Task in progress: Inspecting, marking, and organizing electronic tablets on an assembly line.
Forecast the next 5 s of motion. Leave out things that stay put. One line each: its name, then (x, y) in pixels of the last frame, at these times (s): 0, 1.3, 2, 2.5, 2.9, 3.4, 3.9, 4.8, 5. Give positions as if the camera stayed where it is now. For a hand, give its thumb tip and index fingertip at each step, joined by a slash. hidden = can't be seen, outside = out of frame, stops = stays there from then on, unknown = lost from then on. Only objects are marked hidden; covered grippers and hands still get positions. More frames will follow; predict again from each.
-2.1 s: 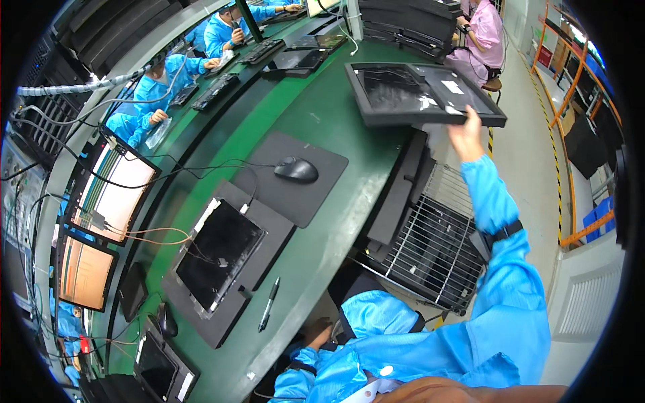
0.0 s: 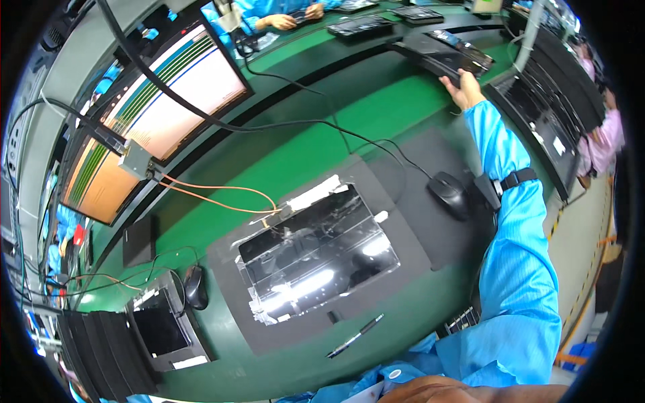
black foam tray: (443, 57) hidden (505, 175) stops
gray tablet in wrinkled film: (315, 252) (306, 277) (249, 378) outside outside outside outside stops
film-wrapped gray tablet: (159, 322) (159, 322) (159, 322) (159, 322) (159, 322) (159, 322) (159, 325) hidden (69, 359)
black-screen tablet: (428, 45) hidden (480, 136) stops
black-screen tablet: (464, 50) hidden (528, 200) stops
left hand: (339, 323)/(338, 320) (341, 309)/(308, 286) (250, 376)/(233, 368) outside outside outside (185, 350)/(164, 337) unknown
right hand: (457, 70)/(456, 71) (393, 188)/(380, 177) (421, 197)/(421, 156) (447, 184)/(449, 164) (445, 165)/(440, 146) (450, 186)/(451, 165) (194, 325)/(186, 318) (187, 296)/(181, 271) (190, 295)/(187, 270)

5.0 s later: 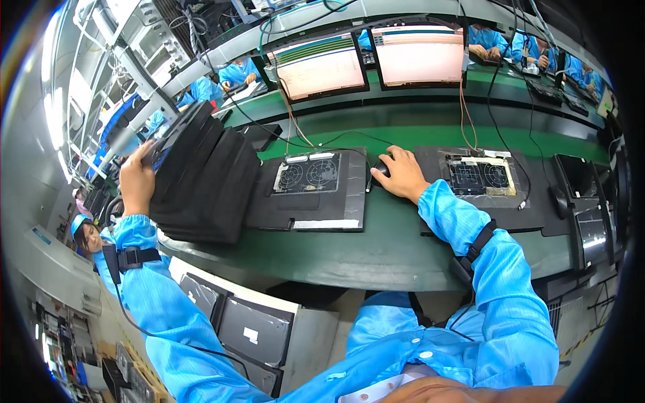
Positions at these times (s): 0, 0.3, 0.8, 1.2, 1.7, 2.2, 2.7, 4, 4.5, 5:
black-screen tablet: (577, 176) (577, 176) (577, 176) (575, 177) (587, 165) (312, 246) (299, 245) (300, 230) (310, 185) (319, 182)
left hand: (144, 161)/(149, 142) (168, 168)/(161, 152) (308, 245)/(308, 238) (414, 258)/(418, 252) (438, 265)/(442, 252) (376, 256)/(361, 238) (300, 267)/(305, 251) (299, 243)/(305, 232) (306, 180)/(321, 183) (309, 214)/(290, 193)
right hand: (376, 171)/(384, 154) (375, 170)/(384, 153) (554, 192)/(560, 186) (562, 198)/(572, 182) (605, 156)/(606, 152) (360, 243)/(359, 228) (377, 186)/(372, 182) (351, 223)/(351, 215) (345, 206)/(338, 189) (353, 235)/(346, 214)

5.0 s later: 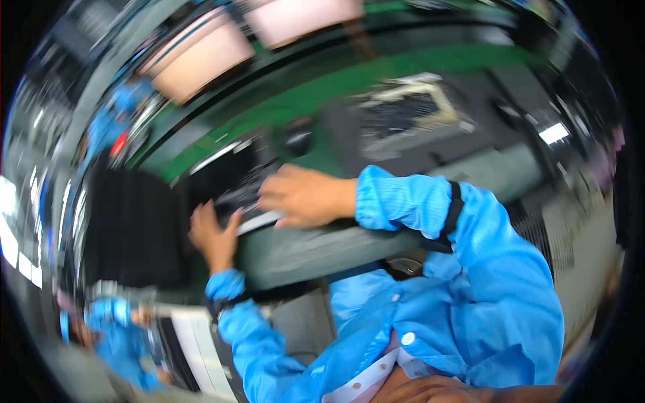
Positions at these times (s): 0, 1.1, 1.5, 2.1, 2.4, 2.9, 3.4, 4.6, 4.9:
black-screen tablet: (554, 136) (560, 129) (421, 203) (339, 204) (342, 206) (252, 234) (279, 242) hidden hidden
left hand: (238, 215)/(211, 202) (273, 205)/(261, 184) (410, 217)/(412, 196) (340, 231)/(341, 217) (343, 231)/(348, 214) (250, 254)/(251, 239) (269, 270)/(273, 241) (281, 244)/(280, 237) (285, 333)/(270, 327)
right hand: (283, 227)/(267, 206) (565, 149)/(567, 136) (491, 202)/(486, 199) (498, 114)/(499, 99) (502, 113)/(502, 99) (529, 132)/(536, 109) (545, 190)/(550, 152) (543, 148)/(544, 142) (453, 209)/(452, 204)

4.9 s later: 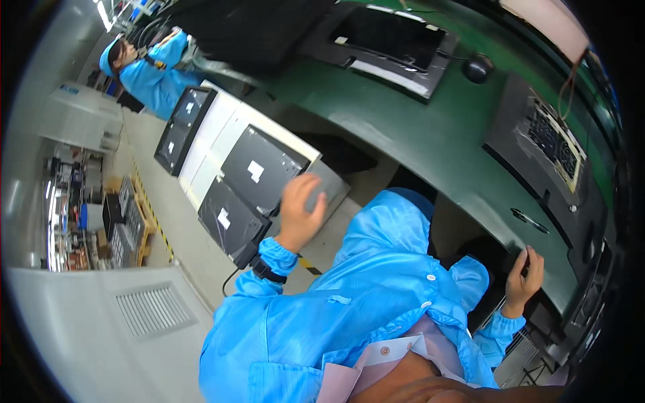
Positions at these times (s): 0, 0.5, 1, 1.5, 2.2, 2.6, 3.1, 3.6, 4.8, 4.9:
gray tablet in wrinkled film: (230, 219) (230, 219) (230, 219) (230, 219) (230, 219) (230, 219) (212, 194) hidden (201, 178) (201, 178)
gray tablet with white label: (262, 168) (262, 168) (262, 168) (262, 168) (262, 168) (262, 168) (242, 144) hidden (225, 134) (225, 134)
black pen: (529, 221) (529, 202) (284, 147) (280, 165) (240, 190) (296, 168) (469, 106) (487, 144) stops
flat black foam sheet: hidden hidden hidden hidden hidden hidden hidden (546, 345) (308, 215) (286, 214)
left hand: (323, 197)/(319, 180) (225, 224)/(213, 220) (216, 226)/(209, 224) (214, 223)/(209, 223) (218, 219)/(212, 220) (222, 215)/(197, 209) (251, 199)/(238, 181) (237, 176)/(221, 163) (313, 267)/(321, 253) (293, 253)/(301, 244)
right hand: (525, 253)/(528, 248) (524, 203)/(525, 189) (258, 147)/(265, 162) (251, 169)/(253, 167) (219, 197)/(221, 195) (264, 167)/(252, 159) (444, 113)/(459, 99) (535, 348)/(531, 355) (415, 109)/(424, 55) (349, 26)/outside

